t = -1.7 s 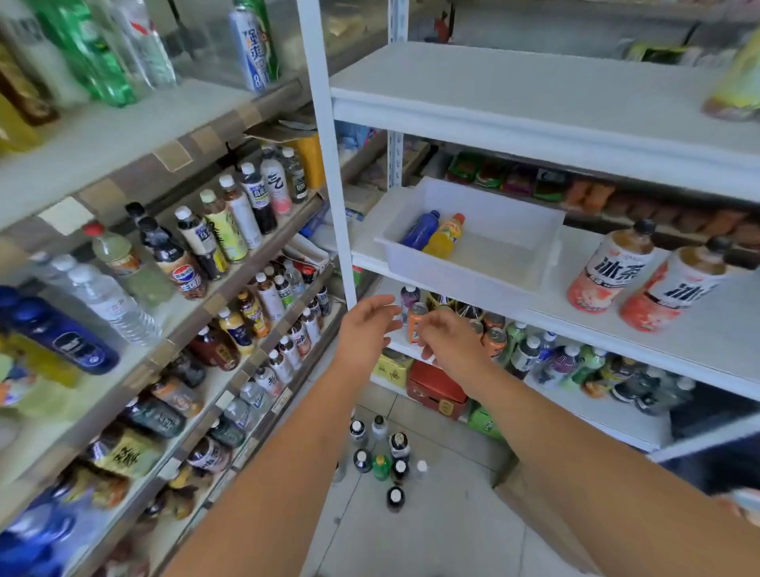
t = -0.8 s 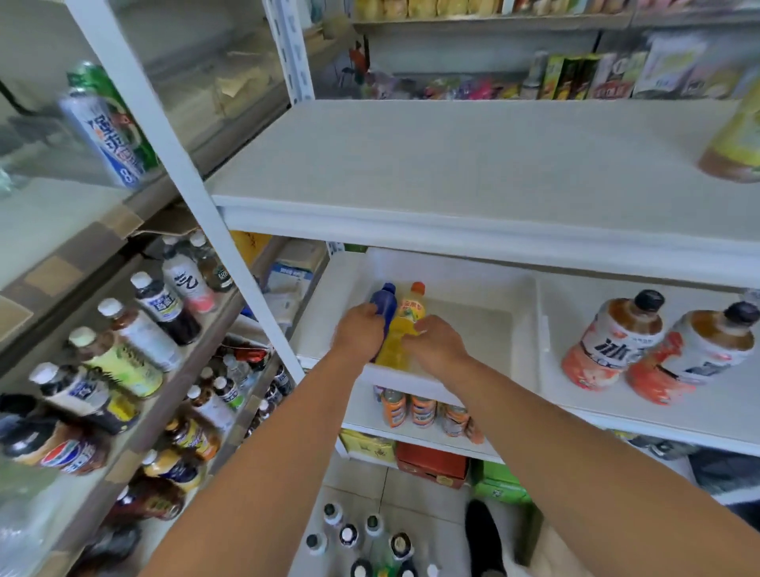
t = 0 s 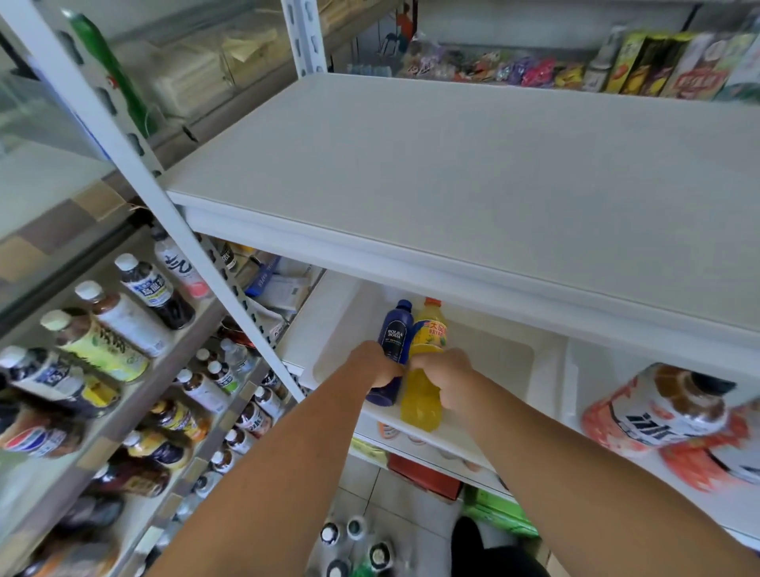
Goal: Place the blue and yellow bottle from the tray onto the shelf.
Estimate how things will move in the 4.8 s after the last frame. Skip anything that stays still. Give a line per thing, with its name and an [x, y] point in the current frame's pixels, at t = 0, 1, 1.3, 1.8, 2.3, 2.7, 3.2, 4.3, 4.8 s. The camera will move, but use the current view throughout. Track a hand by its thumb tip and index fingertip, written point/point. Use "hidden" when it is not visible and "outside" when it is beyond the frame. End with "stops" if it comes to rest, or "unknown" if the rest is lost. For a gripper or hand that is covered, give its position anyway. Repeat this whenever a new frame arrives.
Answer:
blue soda bottle: [392, 347] [208, 402] outside hidden hidden hidden hidden hidden hidden
yellow soda bottle with red cap: [424, 363] [288, 397] [30, 506] outside outside outside outside outside outside
left hand: [407, 369]/[381, 357] [185, 462]/[185, 454] outside unknown
right hand: [405, 368]/[425, 362] [207, 458]/[267, 422] outside unknown

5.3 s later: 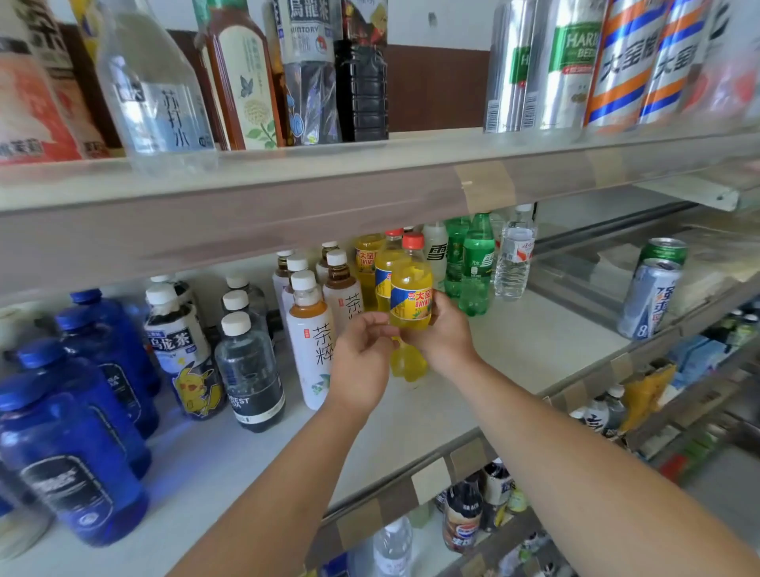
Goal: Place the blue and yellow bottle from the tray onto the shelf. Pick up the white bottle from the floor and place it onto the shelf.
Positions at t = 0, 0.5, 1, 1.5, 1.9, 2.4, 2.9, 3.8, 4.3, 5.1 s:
yellow soda bottle with red cap: [411, 306] [407, 307] [390, 298] stops
white bottle with black cap: outside outside outside outside outside outside outside outside outside [473, 528]
white bottle with black cap: outside outside outside outside outside outside outside outside outside [538, 487]
left hand: [379, 345]/[388, 322] [373, 352]/[382, 331] [562, 512]/[579, 485] outside outside outside outside outside outside [463, 383]/[450, 421]
right hand: [393, 334]/[407, 301] [395, 343]/[426, 310] [604, 524]/[642, 545] outside outside outside outside outside outside [577, 375]/[527, 395]

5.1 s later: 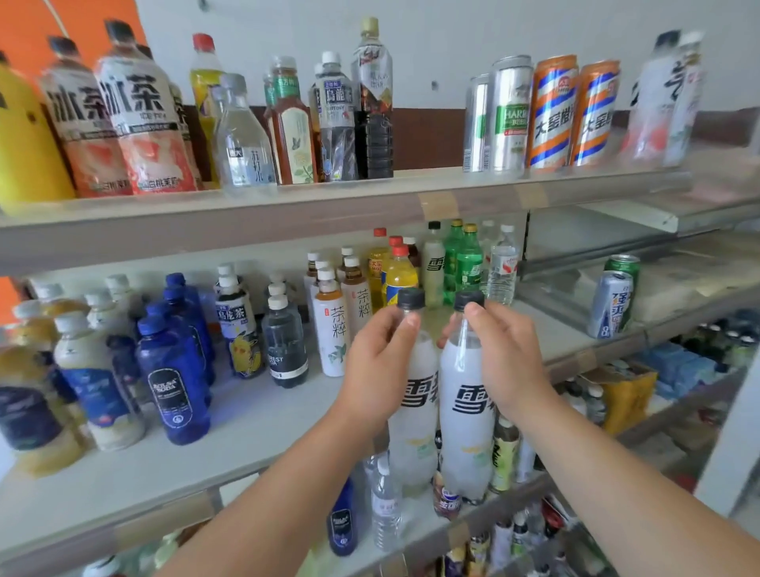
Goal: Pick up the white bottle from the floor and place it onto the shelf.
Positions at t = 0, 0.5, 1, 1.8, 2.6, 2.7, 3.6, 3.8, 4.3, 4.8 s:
white bottle with black cap: [413, 393] [458, 302] [468, 288] [442, 278] [451, 287] [453, 288] [444, 279] stops
white bottle with black cap: [468, 395] [497, 323] [546, 338] [525, 326] [519, 308] [521, 304] [454, 285] stops
left hand: [411, 312]/[407, 339] [461, 245]/[460, 263] [467, 237]/[466, 249] [446, 235]/[442, 242] unknown
right hand: [471, 305]/[451, 323] [501, 249]/[487, 272] [552, 262]/[529, 289] [527, 260]/[510, 285] [524, 236]/[510, 263] [520, 237]/[507, 259] [447, 242]/[446, 247] [445, 242]/[446, 246] [452, 248]/[462, 247] [519, 317]/[518, 324]

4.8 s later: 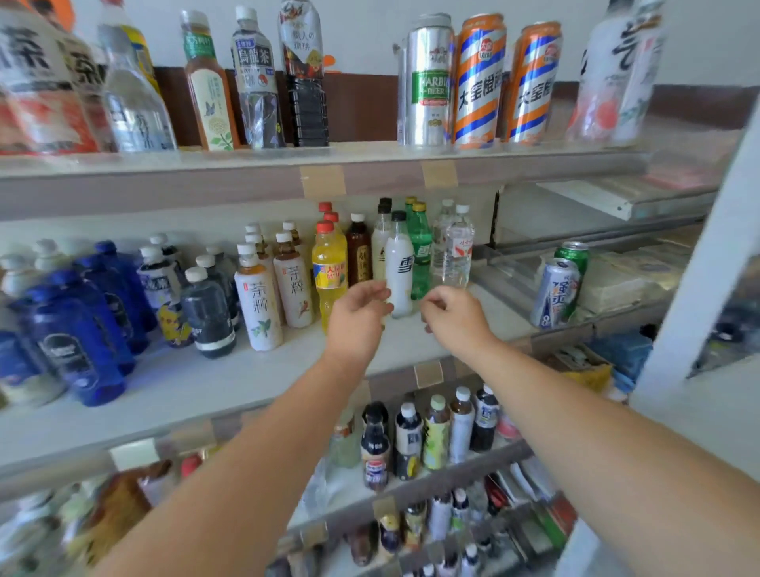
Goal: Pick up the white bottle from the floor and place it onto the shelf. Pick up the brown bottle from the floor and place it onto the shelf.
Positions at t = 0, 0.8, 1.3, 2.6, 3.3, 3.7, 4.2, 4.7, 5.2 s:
brown oolong tea bottle with orange cartoon: hidden outside outside outside outside outside [152, 572] outside [52, 514]
left hand: [381, 307]/[387, 286] outside outside outside outside outside outside unknown
right hand: [424, 304]/[419, 312] outside outside outside outside outside outside outside outside

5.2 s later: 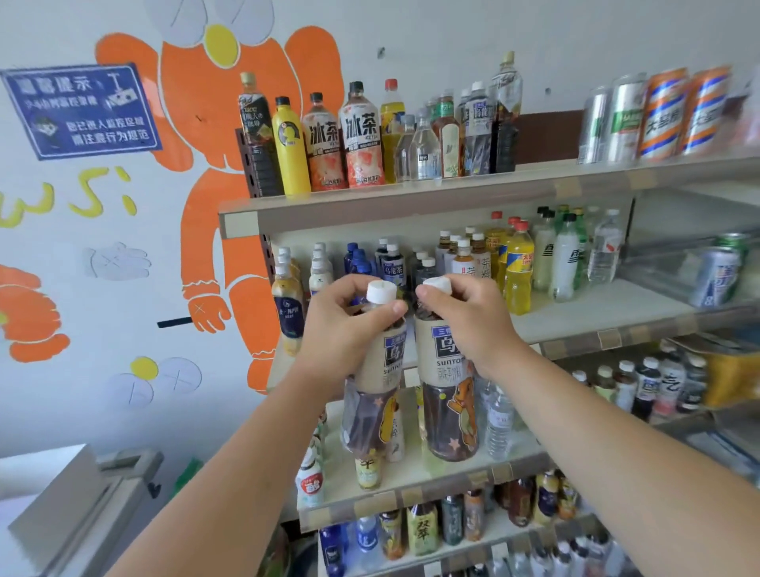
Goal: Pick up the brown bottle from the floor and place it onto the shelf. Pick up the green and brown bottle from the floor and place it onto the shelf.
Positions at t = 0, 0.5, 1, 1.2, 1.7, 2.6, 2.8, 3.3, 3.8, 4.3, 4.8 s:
brown oolong tea bottle with yellow cartoon: [374, 371] [397, 308] [400, 284] [391, 286] [390, 290] [390, 260] [390, 260] [390, 260] hidden hidden hidden
brown oolong tea bottle with orange cartoon: [448, 371] [442, 336] [434, 298] [428, 299] [412, 304] [398, 312] [401, 311] [397, 304] stops
left hand: [405, 306]/[390, 294] [396, 250]/[399, 248] [401, 244]/[400, 246] [396, 248]/[394, 246] [388, 249]/[393, 247] [375, 257]/[381, 253] [373, 267]/[382, 261] [461, 327]/[469, 321] [586, 541]/[598, 523] outside outside
right hand: [419, 287]/[427, 306] [421, 267]/[422, 279] [420, 238]/[420, 248] [417, 239]/[417, 245] [406, 243]/[408, 249] [385, 264]/[391, 263] [390, 259]/[400, 251] [479, 332]/[476, 337] [634, 555]/[631, 556] outside outside

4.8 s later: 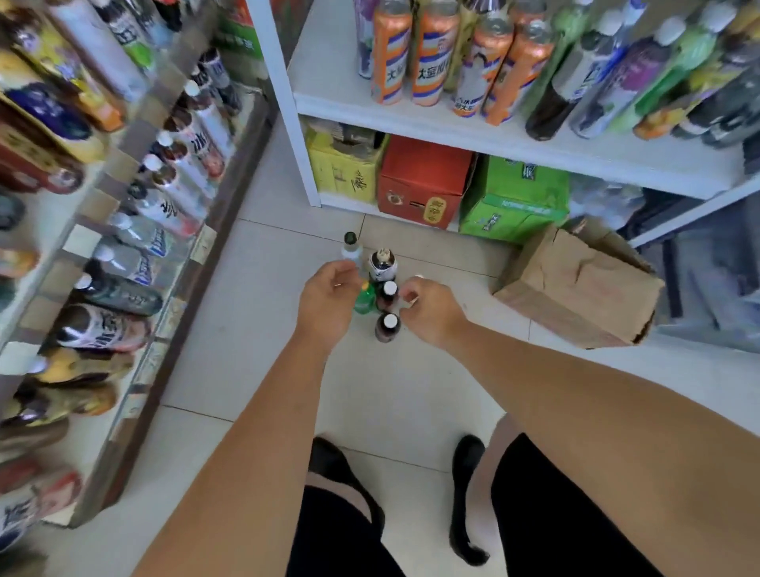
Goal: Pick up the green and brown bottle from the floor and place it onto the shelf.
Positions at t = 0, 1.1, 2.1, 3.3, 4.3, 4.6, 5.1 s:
right hand: [406, 314]/[398, 304] [395, 283]/[382, 269] unknown

